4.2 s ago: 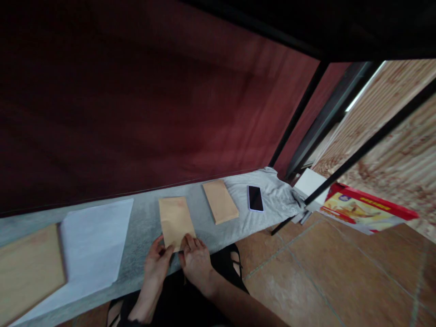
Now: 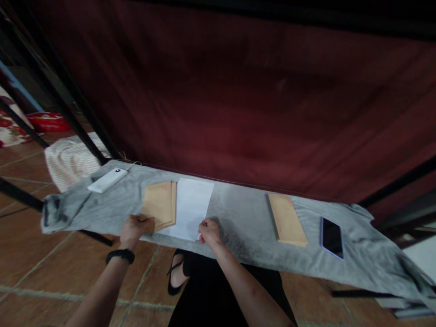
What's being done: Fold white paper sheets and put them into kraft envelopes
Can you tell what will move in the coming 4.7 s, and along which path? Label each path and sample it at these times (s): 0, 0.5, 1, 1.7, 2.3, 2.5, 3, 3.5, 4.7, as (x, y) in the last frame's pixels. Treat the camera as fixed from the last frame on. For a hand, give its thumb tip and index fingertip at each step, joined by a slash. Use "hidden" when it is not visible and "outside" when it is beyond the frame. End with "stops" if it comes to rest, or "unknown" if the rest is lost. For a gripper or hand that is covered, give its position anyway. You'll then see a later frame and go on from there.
white paper sheet: (191, 208) (194, 206) (242, 221) (246, 219) (239, 222) (238, 222) (246, 214) (244, 221) (247, 221)
right hand: (199, 226)/(197, 227) (209, 219)/(206, 219) (261, 239)/(261, 241) (263, 235)/(262, 229) (243, 203)/(245, 197) (249, 203)/(253, 196) (237, 225)/(238, 214) (254, 237)/(260, 225) (257, 240)/(262, 227)

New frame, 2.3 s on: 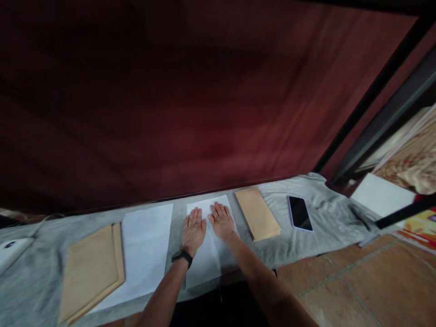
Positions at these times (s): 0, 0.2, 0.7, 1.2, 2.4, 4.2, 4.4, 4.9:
white paper sheet: (211, 241) (209, 241) (214, 230) (211, 239) (214, 238) (206, 239) (206, 235) (207, 233)
left hand: (202, 222)/(200, 211) (195, 222)/(191, 212) (208, 258)/(210, 239) (188, 272)/(184, 252) (205, 249)/(202, 232) (184, 250)/(186, 252) (183, 243)/(184, 247) (184, 237)/(182, 239)
right hand: (210, 216)/(212, 207) (217, 212)/(221, 202) (207, 247)/(206, 233) (229, 251)/(232, 234) (232, 254)/(235, 236) unknown

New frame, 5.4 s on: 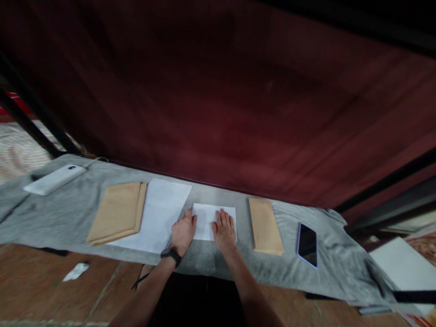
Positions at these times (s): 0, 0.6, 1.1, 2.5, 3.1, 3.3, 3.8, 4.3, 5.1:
white paper sheet: (212, 223) (214, 222) (214, 222) (215, 223) (216, 222) (216, 222) (216, 216) (212, 211) (216, 225)
left hand: (194, 217)/(191, 215) (209, 220)/(206, 209) (204, 221)/(202, 209) (207, 221)/(203, 209) (210, 227)/(210, 215) (209, 226)/(208, 213) (214, 221)/(212, 210) (207, 205)/(211, 204) (204, 215)/(205, 214)
right hand: (214, 224)/(217, 213) (223, 222)/(225, 211) (209, 217)/(209, 208) (226, 220)/(233, 210) (229, 222)/(234, 212) (233, 225)/(237, 216) (233, 213)/(231, 217) (214, 221)/(206, 213) (236, 221)/(235, 222)

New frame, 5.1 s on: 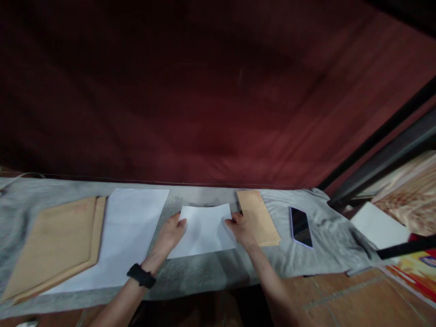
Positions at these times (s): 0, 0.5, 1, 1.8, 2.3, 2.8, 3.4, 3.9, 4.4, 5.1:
left hand: (187, 221)/(188, 220) (184, 224)/(180, 215) (209, 229)/(205, 216) (191, 232)/(184, 217) (212, 230)/(208, 216) (202, 231)/(194, 216) (197, 231)/(195, 217) (199, 232)/(195, 216) (200, 233)/(193, 217) (197, 230)/(188, 217)
right hand: (226, 220)/(225, 221) (199, 233)/(201, 218) (205, 233)/(203, 218) (209, 231)/(211, 216) (205, 236)/(203, 220) (218, 229)/(222, 214) (203, 232)/(204, 219) (212, 228)/(215, 214) (217, 226)/(222, 212) (224, 218)/(224, 217)

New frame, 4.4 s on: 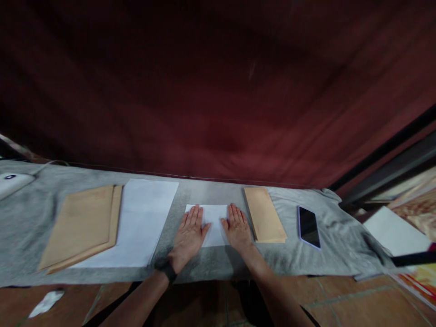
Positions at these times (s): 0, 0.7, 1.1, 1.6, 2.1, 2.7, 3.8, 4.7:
white paper sheet: (212, 225) (213, 222) (245, 195) (213, 219) (208, 224) (212, 223) (210, 223) (212, 219)
left hand: (207, 225)/(201, 210) (204, 223)/(196, 209) (203, 207)/(210, 201) (199, 213)/(198, 209) (197, 222)/(198, 207) (210, 218)/(209, 201) (199, 226)/(193, 210) (199, 218)/(193, 203)
right hand: (224, 220)/(229, 207) (231, 213)/(230, 212) (249, 189)/(245, 192) (203, 220)/(196, 215) (208, 224)/(211, 209) (219, 222)/(222, 208) (223, 225)/(224, 211) (238, 215)/(234, 217)

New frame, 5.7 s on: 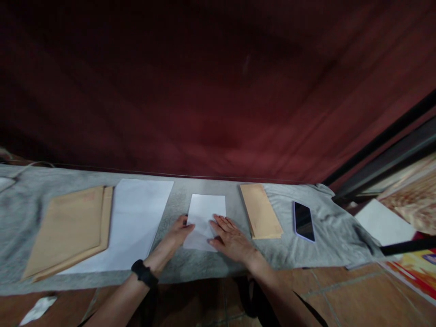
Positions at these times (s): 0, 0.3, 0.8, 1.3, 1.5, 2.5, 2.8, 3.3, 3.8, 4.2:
white paper sheet: (206, 222) (204, 223) (205, 221) (204, 216) (204, 219) (205, 213) (207, 208) (205, 215) (207, 223) (207, 223)
left hand: (195, 225)/(193, 224) (193, 226)/(191, 224) (192, 250)/(200, 233) unknown
right hand: (210, 246)/(210, 224) (220, 254)/(212, 235) (221, 242)/(214, 234) (220, 226)/(218, 225) (226, 243)/(216, 232) (226, 204)/(217, 204) (221, 211)/(220, 214) (226, 215)/(228, 215) (225, 228)/(224, 230) (223, 229)/(222, 231)

